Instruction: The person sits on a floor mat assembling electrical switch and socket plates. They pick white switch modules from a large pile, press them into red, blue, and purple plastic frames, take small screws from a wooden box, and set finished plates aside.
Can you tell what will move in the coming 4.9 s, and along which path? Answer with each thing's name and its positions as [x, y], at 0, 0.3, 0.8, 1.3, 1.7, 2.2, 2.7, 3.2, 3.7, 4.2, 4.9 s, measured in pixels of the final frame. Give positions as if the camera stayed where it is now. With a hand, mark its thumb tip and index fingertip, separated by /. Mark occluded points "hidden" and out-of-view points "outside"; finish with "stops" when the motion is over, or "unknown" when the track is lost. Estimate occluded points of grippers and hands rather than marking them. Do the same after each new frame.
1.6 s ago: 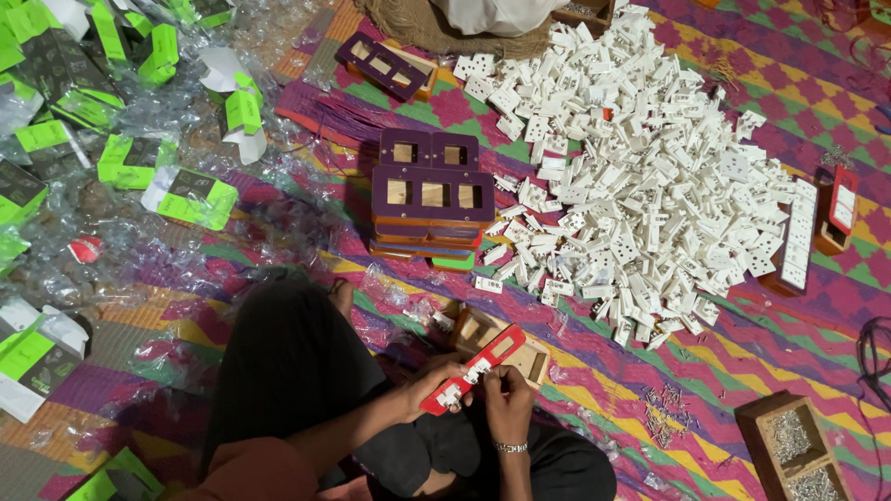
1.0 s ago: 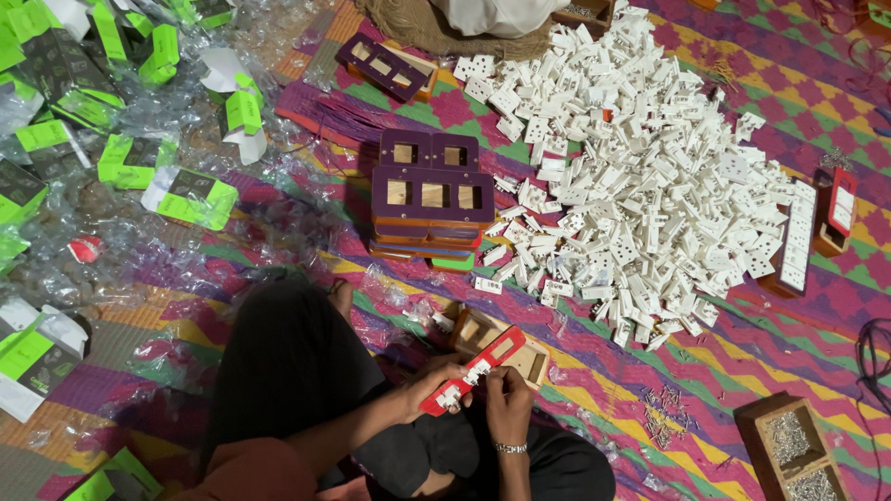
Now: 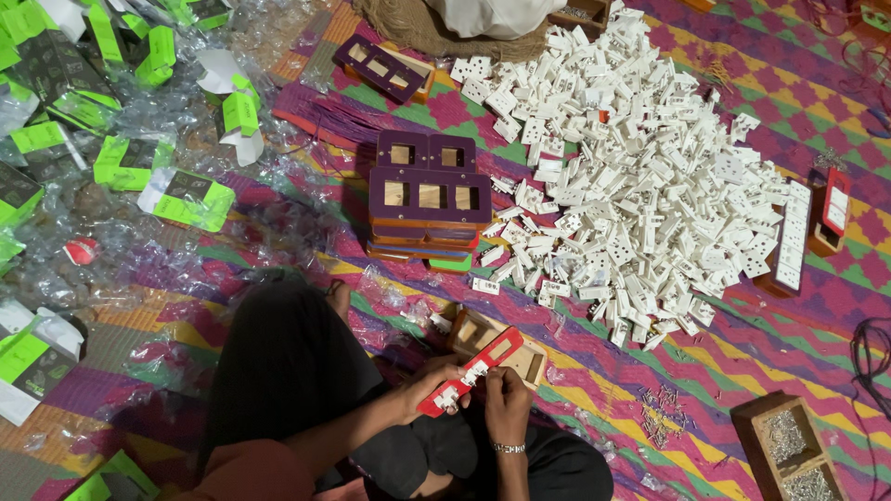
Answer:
left hand: [462, 367]/[471, 377] [461, 367]/[473, 375] [461, 367]/[477, 371] [461, 368]/[478, 370] [462, 367]/[475, 375] [462, 368]/[478, 372] [461, 366]/[477, 369] [457, 362]/[473, 366] [457, 358]/[473, 365] [455, 356]/[470, 361] [461, 356]/[467, 347]
right hand: [494, 371]/[489, 377] [495, 371]/[489, 377] [494, 373]/[489, 377] [494, 371]/[489, 376] [496, 371]/[489, 376] [495, 371]/[489, 377] [492, 372]/[487, 376] [483, 368]/[483, 374] [484, 362]/[483, 366] [484, 361]/[479, 365] [484, 351]/[471, 351]

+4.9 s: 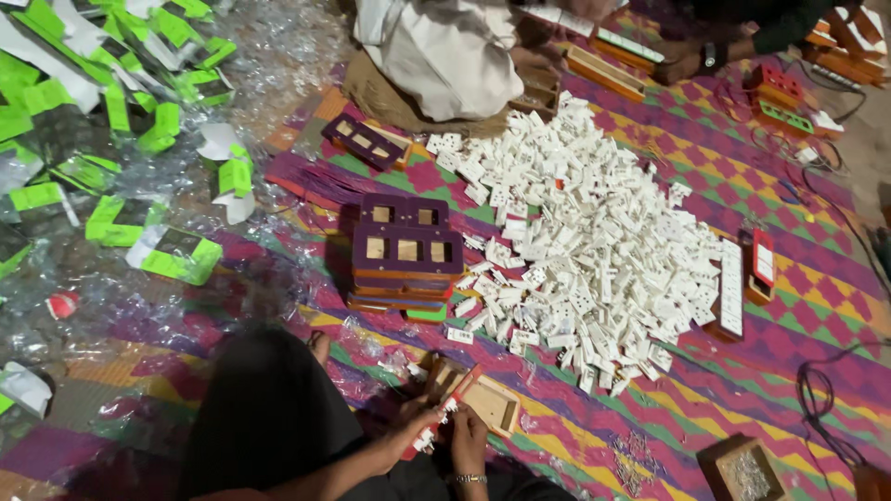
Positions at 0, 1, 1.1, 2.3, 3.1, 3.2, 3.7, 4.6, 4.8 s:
left hand: [437, 410]/[443, 401] [438, 421]/[444, 414] [432, 416]/[442, 411] [430, 416]/[438, 406] [427, 415]/[438, 412] [423, 406]/[435, 410] [428, 411]/[441, 411] [410, 398]/[443, 414] [416, 403]/[443, 419]
right hand: [460, 405]/[447, 406] [460, 412]/[446, 417] [459, 410]/[445, 415] [453, 414]/[440, 411] [456, 409]/[445, 415] [450, 413]/[442, 404] [454, 412]/[444, 410] [460, 416]/[452, 427] [459, 417]/[449, 429]

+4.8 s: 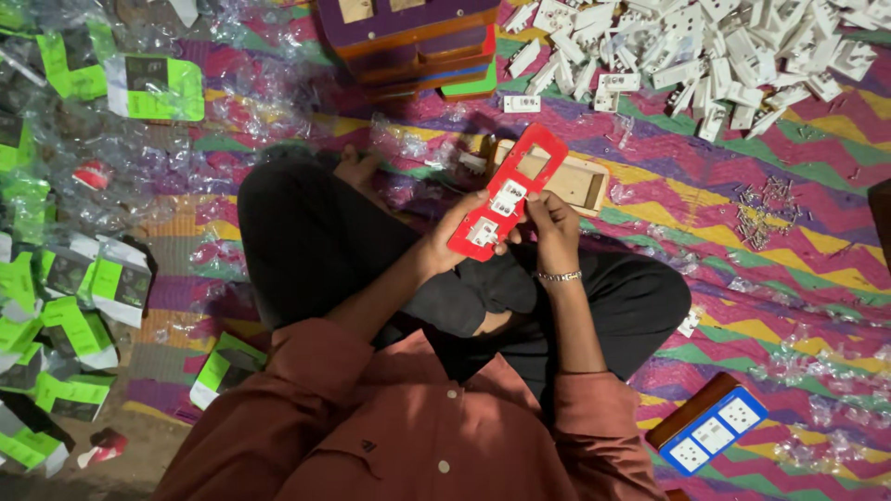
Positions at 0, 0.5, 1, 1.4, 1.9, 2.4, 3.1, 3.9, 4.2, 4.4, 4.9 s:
red plastic switch plate: [507, 193] [513, 201] [510, 197] [510, 219] [509, 221] [507, 220] [507, 222] [500, 222] [502, 223] [505, 224] [505, 198]
white narrow switch module: hidden hidden hidden hidden hidden hidden hidden [678, 144] [674, 168] stops
left hand: [483, 193]/[517, 203] [513, 230]/[503, 180] [513, 230]/[492, 166] [501, 247]/[499, 177] [502, 251]/[500, 187] [502, 252]/[498, 188] [502, 252]/[498, 188] [493, 254]/[492, 189] [495, 253]/[496, 192] [502, 250]/[500, 188] [502, 228]/[494, 167]
right hand: [536, 198]/[525, 211] [593, 189]/[568, 179] [616, 192]/[590, 188] [638, 146]/[659, 135] [654, 111]/[684, 74] [633, 117]/[665, 66] [664, 88]/[694, 53] [657, 121]/[674, 106] [700, 32]/outside [697, 15]/outside [616, 157]/[623, 167]

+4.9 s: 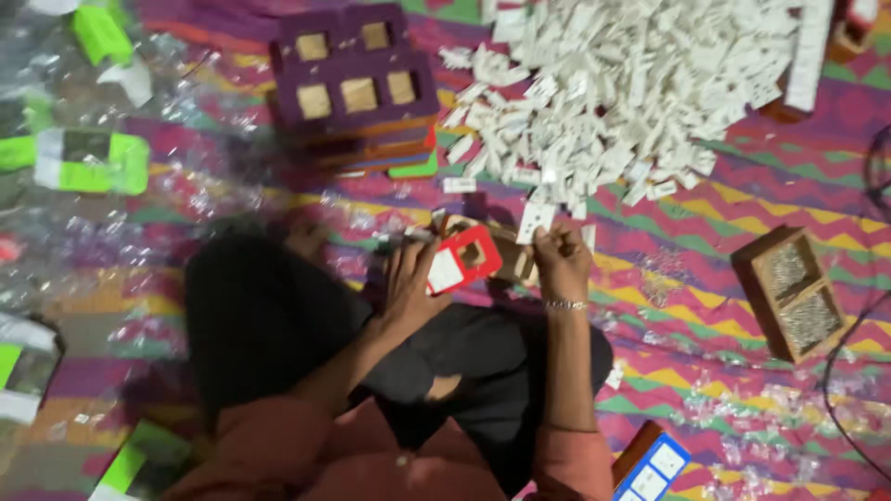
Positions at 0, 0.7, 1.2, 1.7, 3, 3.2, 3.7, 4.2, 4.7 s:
red plastic switch plate: [447, 266] [444, 270] [428, 296] [440, 294] [444, 293] [448, 290] [448, 291] stops
white square socket module: [536, 223] [472, 259] [457, 301] [471, 294] [474, 293] [479, 291] [479, 292] [479, 296] [481, 299]
left hand: [444, 294]/[435, 238] [444, 300]/[447, 240] [445, 330]/[455, 269] [460, 324]/[464, 265] [463, 322]/[469, 262] [468, 322]/[473, 263] [470, 321]/[475, 268] [467, 318]/[471, 268] [470, 322]/[471, 281]
right hand: [540, 230]/[546, 238] [480, 266]/[509, 243] [545, 296]/[553, 283] [638, 264]/[647, 269] [670, 255]/[675, 257] [636, 240]/[643, 234] [501, 275]/[501, 271] stops

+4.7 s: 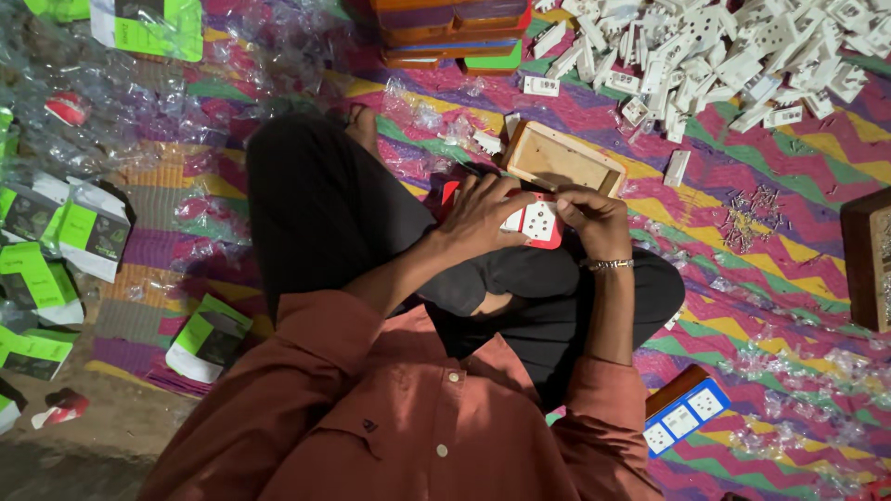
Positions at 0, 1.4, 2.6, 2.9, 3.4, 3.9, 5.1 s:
red plastic switch plate: [504, 216] [508, 210] [506, 208] [524, 209] [505, 180] [496, 177] [481, 180]
white square socket module: [539, 221] [539, 216] [540, 213] [552, 216] [532, 178] [510, 136] [494, 144]
left hand: [524, 243]/[533, 200] [525, 239]/[541, 194] [526, 246]/[544, 197] [525, 242]/[555, 200] [516, 156]/[541, 149] [481, 142]/[518, 150] [467, 155]/[496, 159]
right hand: [560, 205]/[559, 196] [547, 198]/[555, 184] [565, 183]/[558, 180] [593, 176]/[579, 173] [571, 182]/[575, 167] [698, 198]/[696, 194] [742, 234]/[746, 229]

